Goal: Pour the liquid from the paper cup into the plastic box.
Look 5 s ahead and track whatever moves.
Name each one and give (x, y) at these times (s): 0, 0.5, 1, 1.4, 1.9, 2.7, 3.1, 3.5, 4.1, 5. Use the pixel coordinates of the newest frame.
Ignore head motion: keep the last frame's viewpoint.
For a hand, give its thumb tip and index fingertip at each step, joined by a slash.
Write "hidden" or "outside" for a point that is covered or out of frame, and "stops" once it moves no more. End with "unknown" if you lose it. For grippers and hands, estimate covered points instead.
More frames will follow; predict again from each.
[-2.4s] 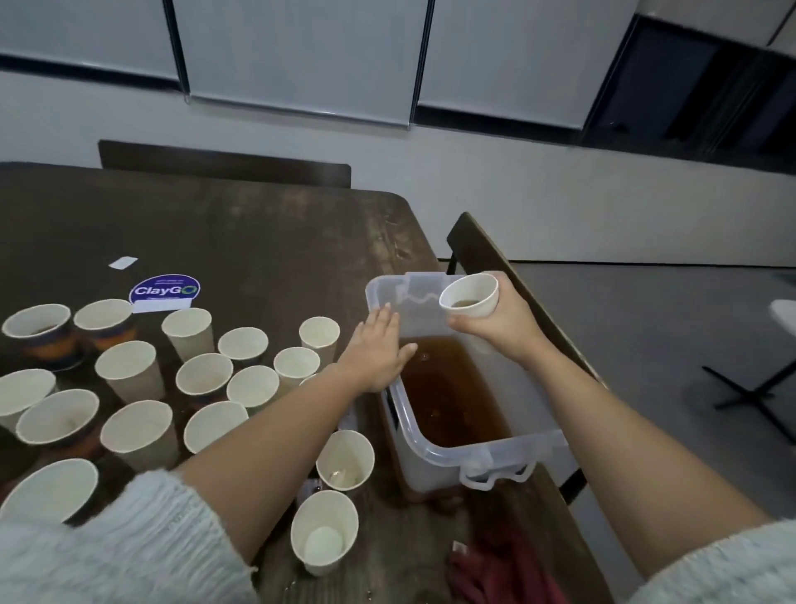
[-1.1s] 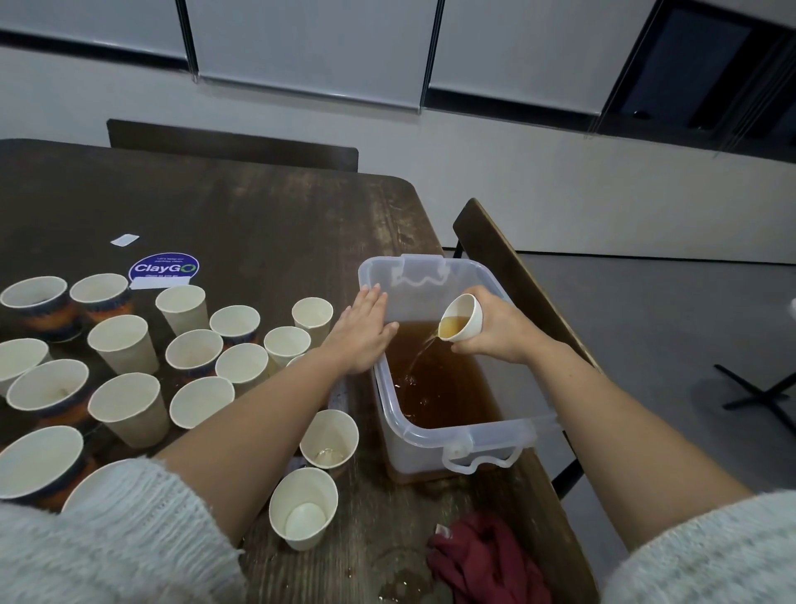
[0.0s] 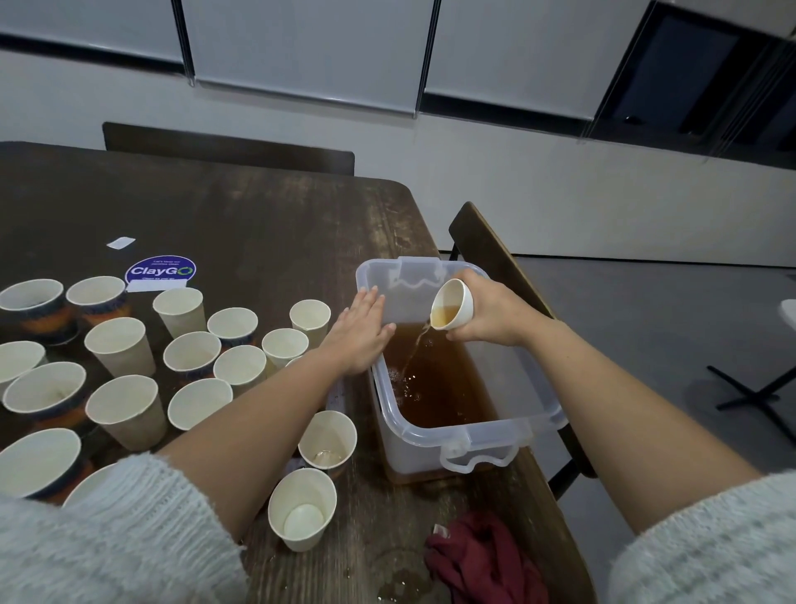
white paper cup: (455, 306) (455, 304) (456, 303) (456, 304) (455, 306) (452, 311) (421, 273) (128, 242) outside outside
left hand: (390, 321)/(379, 290) (390, 321)/(380, 290) (390, 320)/(380, 290) (390, 320)/(380, 290) (390, 320)/(380, 290) (391, 319)/(379, 290) (375, 298)/(360, 265) (94, 214)/(125, 217) outside outside
right hand: (444, 339)/(444, 286) (444, 337)/(442, 280) (444, 336)/(442, 280) (446, 336)/(443, 283) (448, 335)/(444, 285) (451, 335)/(439, 285) (396, 295)/(422, 247) (119, 250)/(160, 196) outside outside

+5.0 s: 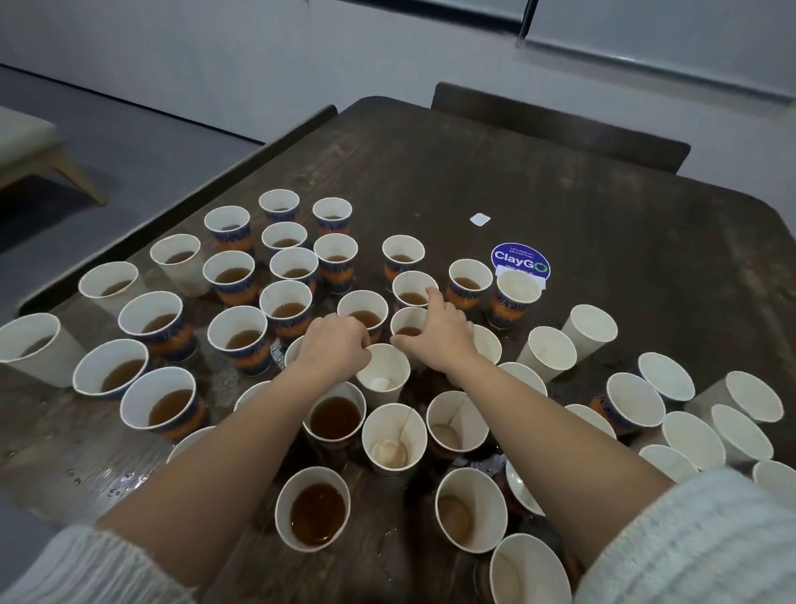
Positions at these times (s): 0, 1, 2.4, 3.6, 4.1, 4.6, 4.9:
white paper cup: (409, 330) (465, 279) outside outside outside outside outside
left hand: (367, 340)/(367, 342) (470, 340)/(444, 278) outside outside stops
right hand: (392, 333)/(428, 287) (461, 277)/(498, 202) outside outside outside outside outside

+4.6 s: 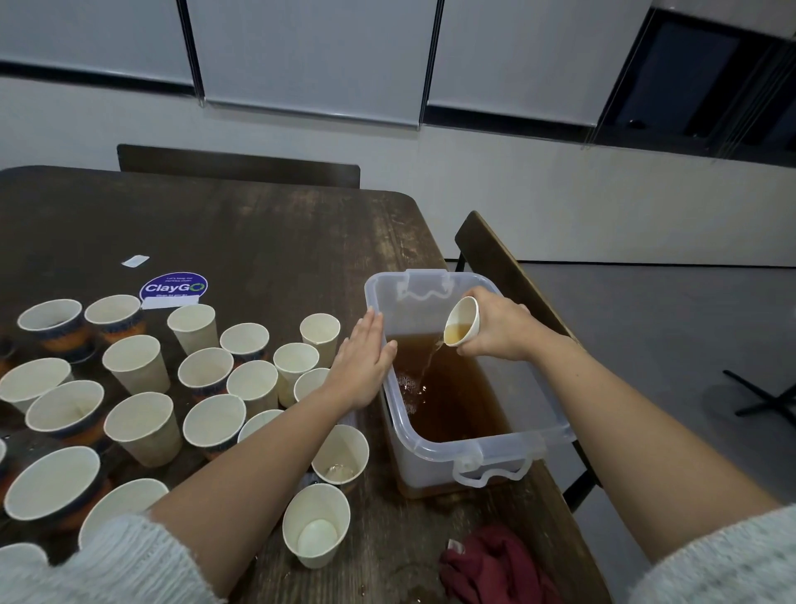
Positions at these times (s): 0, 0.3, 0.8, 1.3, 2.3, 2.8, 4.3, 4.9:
white paper cup: (465, 323) (466, 321) (466, 322) (464, 323) (436, 313) (172, 291) (0, 414) (0, 414)
left hand: (391, 339)/(379, 309) (391, 338)/(379, 309) (391, 339)/(379, 310) (391, 339)/(379, 309) (380, 331)/(375, 306) (148, 308)/(128, 258) outside outside
right hand: (454, 350)/(459, 302) (454, 348)/(458, 303) (458, 348)/(458, 297) (458, 349)/(454, 300) (403, 317)/(422, 272) (106, 275)/(154, 228) outside/(4, 340) outside

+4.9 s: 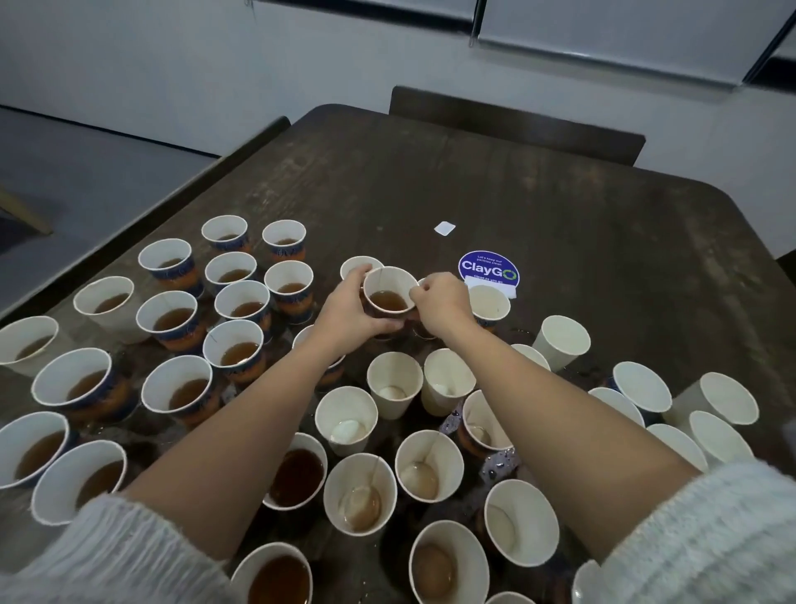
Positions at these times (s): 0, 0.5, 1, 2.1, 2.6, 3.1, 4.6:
blue and orange paper cup: (389, 296) (513, 260) outside outside outside outside outside
left hand: (405, 325)/(378, 269) (521, 310)/(494, 253) outside outside outside outside outside
right hand: (415, 288)/(415, 302) (541, 245)/(534, 245) outside outside outside outside outside

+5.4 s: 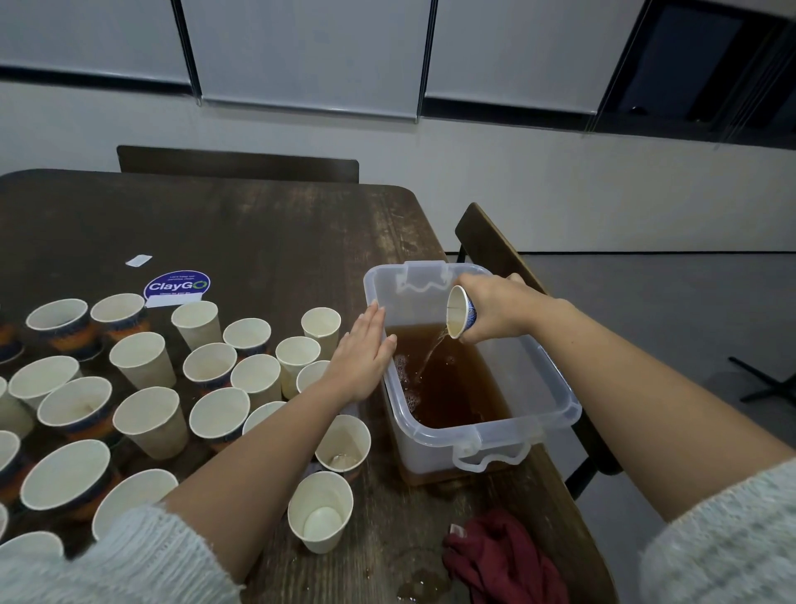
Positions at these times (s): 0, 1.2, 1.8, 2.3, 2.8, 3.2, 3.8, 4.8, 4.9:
blue and orange paper cup: (470, 311) (278, 276) outside outside (5, 351) stops
blue and orange paper cup: (63, 328) (63, 328) (63, 328) (63, 328) (57, 328) (40, 307) (75, 231) (471, 277) (476, 289)
left hand: (391, 333)/(381, 303) (273, 302)/(247, 244) outside outside (5, 361)/outside outside (112, 271)/(87, 241) (408, 340)/(383, 305) (402, 339)/(380, 306)
right hand: (456, 335)/(453, 296) (240, 280)/(262, 241) outside (27, 317)/(41, 282) (47, 337)/(49, 302) (29, 314)/(28, 275) (28, 227)/(44, 160) (437, 286)/(464, 245) (449, 299)/(469, 258)

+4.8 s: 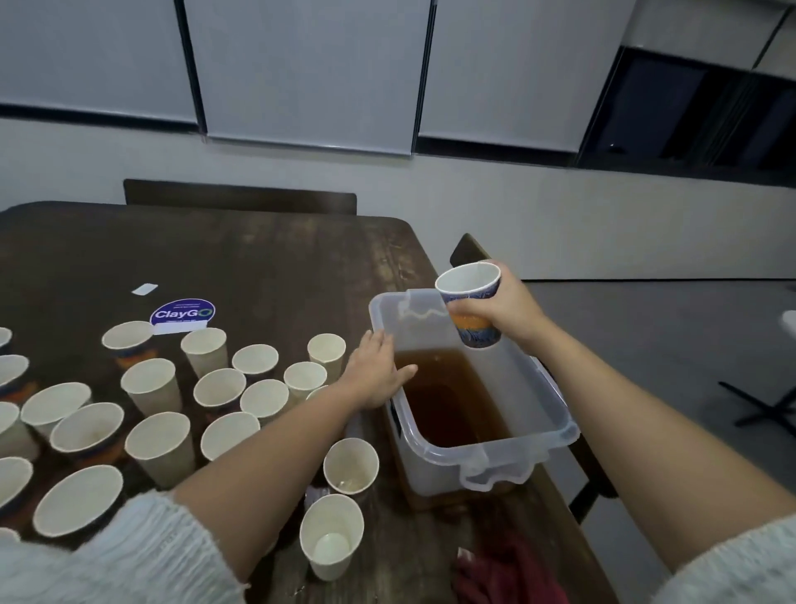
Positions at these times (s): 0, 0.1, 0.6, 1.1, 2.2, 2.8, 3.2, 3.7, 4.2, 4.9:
blue and orange paper cup: (473, 304) (477, 315) (487, 330) (490, 328) (487, 322) (483, 319) (480, 320) (475, 325) (458, 324) (83, 441)
left hand: (413, 364)/(389, 330) (408, 363)/(386, 332) (403, 361)/(388, 331) (403, 362)/(388, 332) (402, 361)/(388, 331) (402, 361)/(388, 331) (402, 361)/(388, 332) (400, 360)/(387, 332) (402, 363)/(388, 338) (41, 480)/(60, 405)
right hand: (442, 312)/(465, 274) (453, 324)/(470, 286) (466, 345)/(475, 302) (470, 346)/(478, 302) (470, 348)/(471, 299) (470, 349)/(466, 301) (470, 350)/(467, 304) (469, 355)/(458, 303) (443, 356)/(447, 301) (11, 472)/(92, 374)

